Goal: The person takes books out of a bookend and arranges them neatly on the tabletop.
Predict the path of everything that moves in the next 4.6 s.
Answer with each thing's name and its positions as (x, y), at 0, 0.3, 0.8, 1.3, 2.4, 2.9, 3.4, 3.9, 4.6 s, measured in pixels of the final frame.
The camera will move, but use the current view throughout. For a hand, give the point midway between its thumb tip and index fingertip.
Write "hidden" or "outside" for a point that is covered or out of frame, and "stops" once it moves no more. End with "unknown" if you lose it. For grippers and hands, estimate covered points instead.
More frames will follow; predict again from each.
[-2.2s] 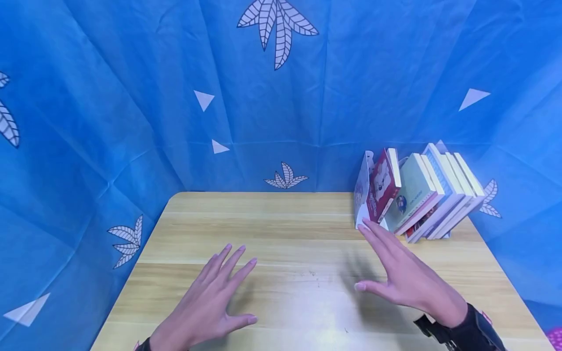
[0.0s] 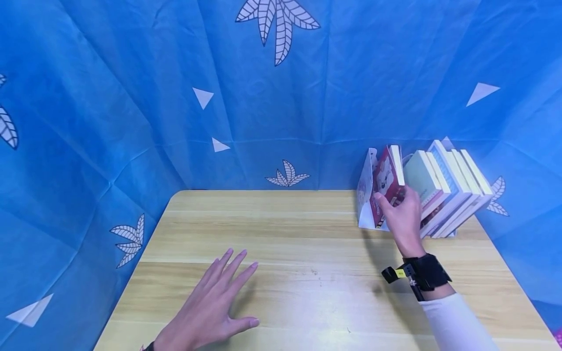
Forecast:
red book with cartoon cover: (387, 182) (386, 182) (388, 182) (387, 182) (398, 189) (405, 195) (403, 211) (383, 224) (351, 246)
left hand: (252, 292) (251, 293) (252, 294) (250, 295) (252, 286) (250, 281) (252, 276) (260, 272) (275, 264)
right hand: (382, 190) (382, 193) (387, 193) (390, 193) (407, 195) (418, 202) (421, 218) (402, 229) (371, 245)

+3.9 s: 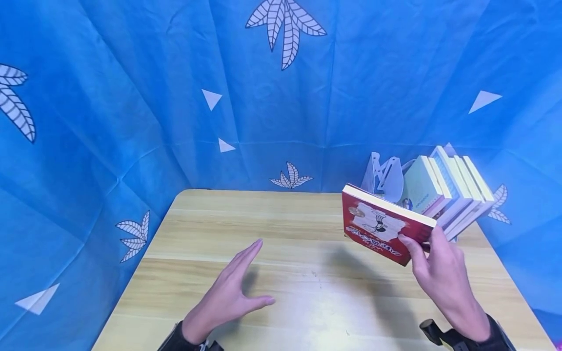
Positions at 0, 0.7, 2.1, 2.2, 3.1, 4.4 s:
red book with cartoon cover: (384, 225) (352, 246) (326, 263) (326, 263) (322, 235) (333, 215)
left hand: (262, 270) (277, 262) (301, 264) (300, 261) (297, 233) (311, 209)
right hand: (402, 232) (372, 246) (343, 255) (343, 254) (347, 225) (387, 219)

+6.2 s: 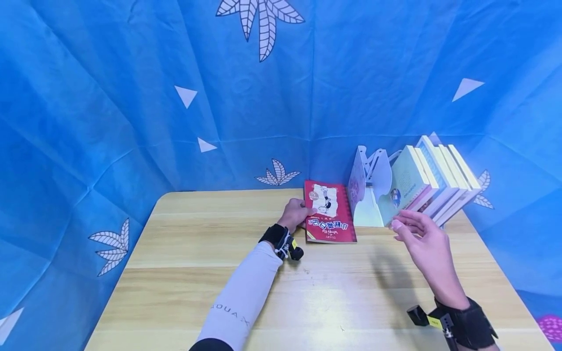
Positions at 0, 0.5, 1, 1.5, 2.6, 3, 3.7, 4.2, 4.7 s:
left hand: (307, 209) (308, 211) (305, 213) (304, 217) (304, 219) (300, 223) (274, 244) (253, 260) (244, 263)
right hand: (392, 217) (398, 214) (406, 212) (415, 206) (437, 195) (445, 188) (443, 182) stops

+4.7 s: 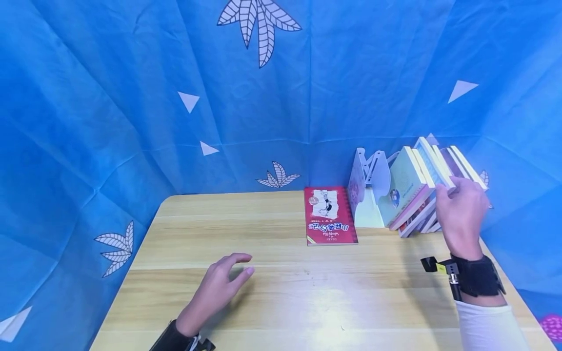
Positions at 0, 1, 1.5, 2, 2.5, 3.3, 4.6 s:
blue book with octopus cover: (433, 190) (435, 198) (438, 207) (446, 225) (454, 234) (418, 233) (356, 254)
left hand: (245, 263) (244, 260) (244, 260) (246, 258) (247, 258) (252, 257) (278, 253)
right hand: (440, 180) (452, 192) (464, 199) (481, 211) (494, 220) (459, 216) (393, 230)

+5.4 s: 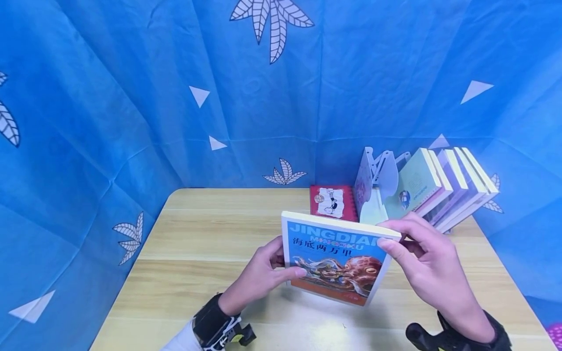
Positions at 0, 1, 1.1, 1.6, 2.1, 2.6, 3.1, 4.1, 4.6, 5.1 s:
blue book with octopus cover: (335, 258) (326, 260) (325, 259) (301, 226) (288, 212) (281, 207) (283, 210) (286, 214) stops
left hand: (299, 254) (291, 252) (289, 249) (272, 224) (261, 206) (258, 198) (261, 202) (265, 209) (260, 215) (258, 214)
right hand: (375, 235) (369, 229) (370, 226) (386, 212) (399, 212) (409, 215) (437, 211) (462, 198) (445, 196) (436, 196)

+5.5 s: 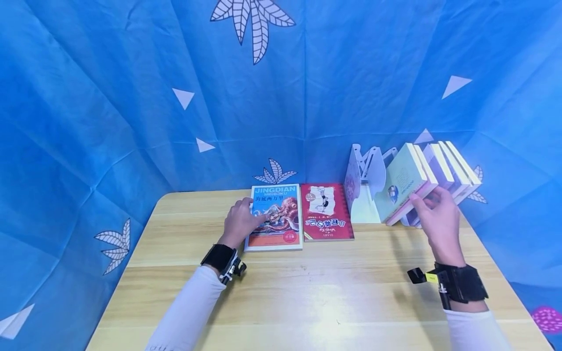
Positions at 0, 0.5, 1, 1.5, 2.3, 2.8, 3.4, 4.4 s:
pink book: (425, 186) (424, 187) (424, 185) (423, 182) (422, 185) (428, 188) (443, 190) (450, 193)
left hand: (253, 209) (260, 231) (249, 253) (244, 259) (247, 263) (248, 264) (247, 263) (243, 259)
right hand: (417, 189) (410, 192) (413, 194) (414, 193) (420, 194) (435, 192) (456, 201) (466, 194)

